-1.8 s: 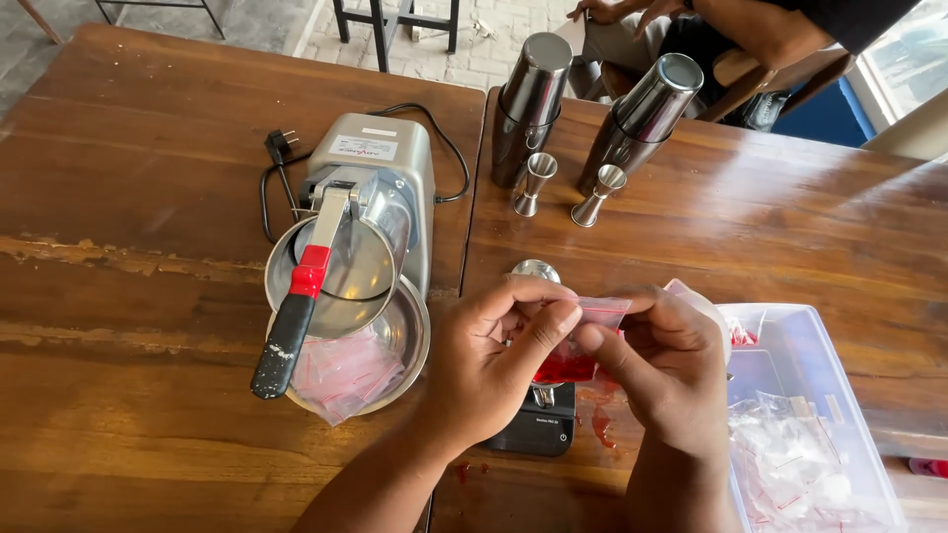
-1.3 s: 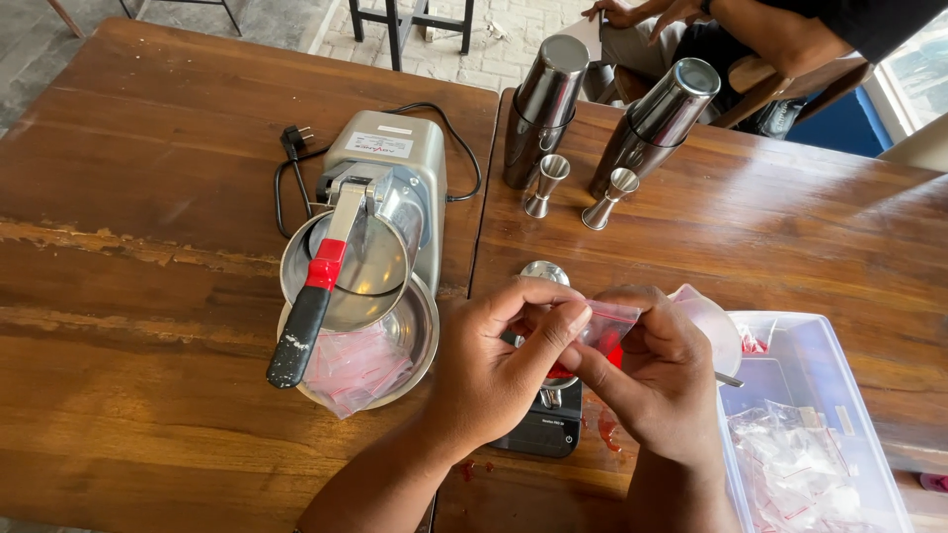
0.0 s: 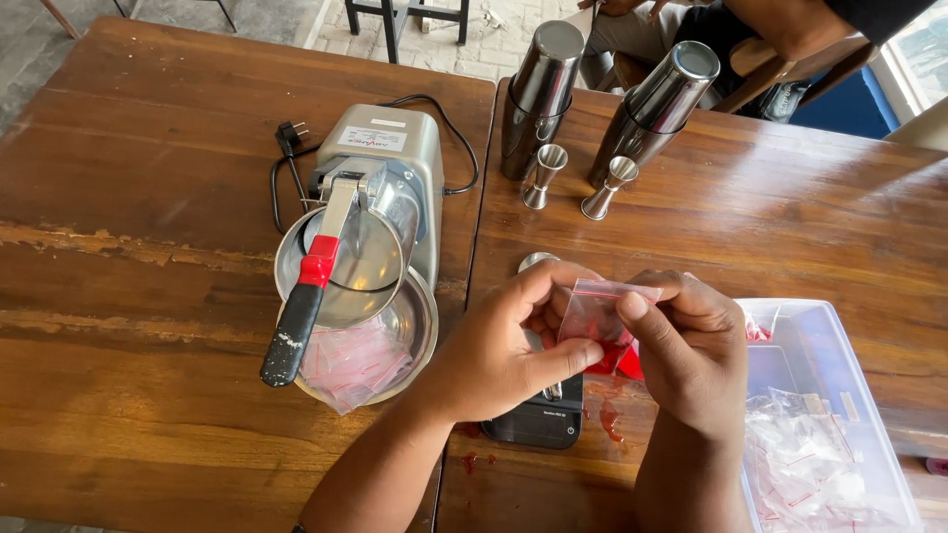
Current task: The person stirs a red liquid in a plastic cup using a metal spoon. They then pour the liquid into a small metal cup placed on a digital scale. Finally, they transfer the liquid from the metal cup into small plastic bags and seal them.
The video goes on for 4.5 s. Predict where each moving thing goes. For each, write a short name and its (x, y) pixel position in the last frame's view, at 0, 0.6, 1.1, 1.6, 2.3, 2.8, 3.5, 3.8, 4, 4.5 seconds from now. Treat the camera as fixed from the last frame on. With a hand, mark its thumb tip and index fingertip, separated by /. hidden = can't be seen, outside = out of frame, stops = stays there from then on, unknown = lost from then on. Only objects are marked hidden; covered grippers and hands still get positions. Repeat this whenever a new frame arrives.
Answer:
small zip bag of red liquid: (603, 323) (592, 321) (587, 324) (584, 320) (582, 313) (594, 330) (591, 314) (589, 314) (592, 319) (597, 315)
left hand: (597, 353)/(603, 293) (580, 301)/(581, 293) (583, 302)/(586, 299) (576, 300)/(578, 295) (565, 291)/(563, 294) (591, 314)/(584, 308) (572, 296)/(572, 295) (572, 291)/(576, 288) (585, 296)/(585, 293) (587, 333)/(593, 280)
right hand: (630, 302)/(627, 311) (614, 315)/(620, 306) (605, 308)/(613, 310) (611, 305)/(614, 299) (618, 314)/(614, 285) (592, 317)/(602, 313) (615, 305)/(622, 301) (627, 304)/(612, 282) (601, 303)/(603, 290) (605, 302)/(605, 306)

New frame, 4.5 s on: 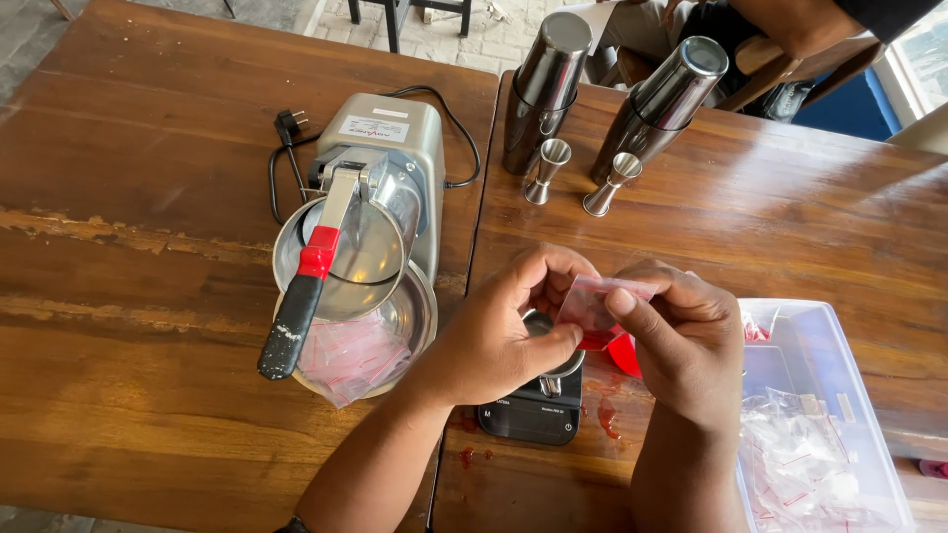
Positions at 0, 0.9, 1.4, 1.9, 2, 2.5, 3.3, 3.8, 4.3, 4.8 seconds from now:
small zip bag of red liquid: (598, 312) (591, 310) (597, 310) (586, 316) (587, 320) (593, 322) (581, 325) (582, 322) stops
left hand: (587, 331)/(594, 277) (581, 303)/(576, 301) (590, 301)/(584, 304) (574, 291)/(572, 315) (574, 292)/(570, 320) (589, 299)/(580, 322) (584, 289)/(580, 304) (575, 280)/(573, 300) (579, 300)/(585, 303) (577, 294)/(588, 299)
right hand: (606, 299)/(606, 304) (583, 326)/(590, 285) (560, 330)/(571, 277) (614, 313)/(610, 293) (616, 306)/(616, 305) (616, 310)/(611, 303) (614, 293)/(616, 308) (628, 320)/(620, 258) (615, 308)/(627, 262) (606, 318)/(607, 271)

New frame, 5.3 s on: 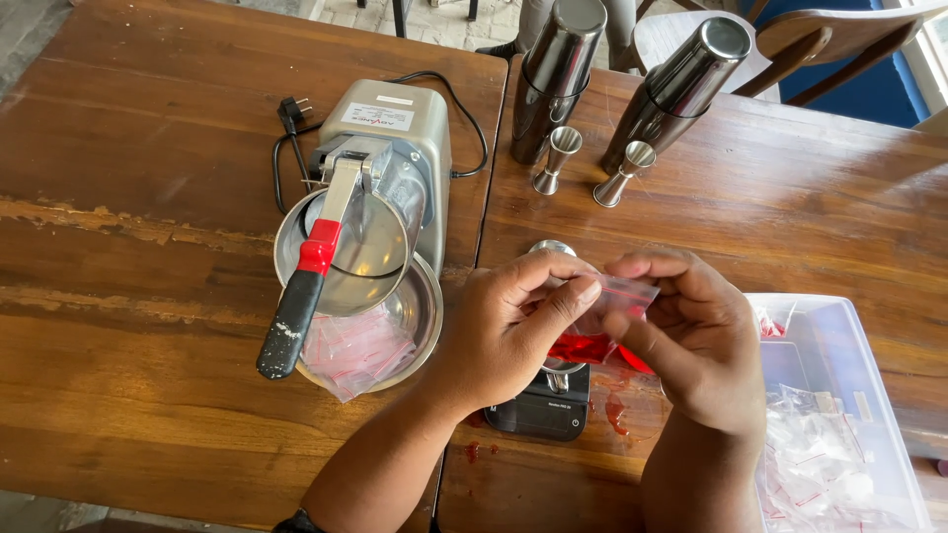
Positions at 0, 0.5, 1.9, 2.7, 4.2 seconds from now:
small zip bag of red liquid: (600, 318) (608, 318) (602, 320) (575, 282) (592, 319)
left hand: (590, 286)/(599, 295) (590, 290)/(599, 296) (599, 305)/(600, 312) (583, 280)/(570, 274) (584, 291)/(584, 309)
right hand: (610, 326)/(620, 272) (588, 336)/(607, 264) (618, 313)/(617, 316) (556, 316)/(587, 269) (621, 296)/(605, 290)

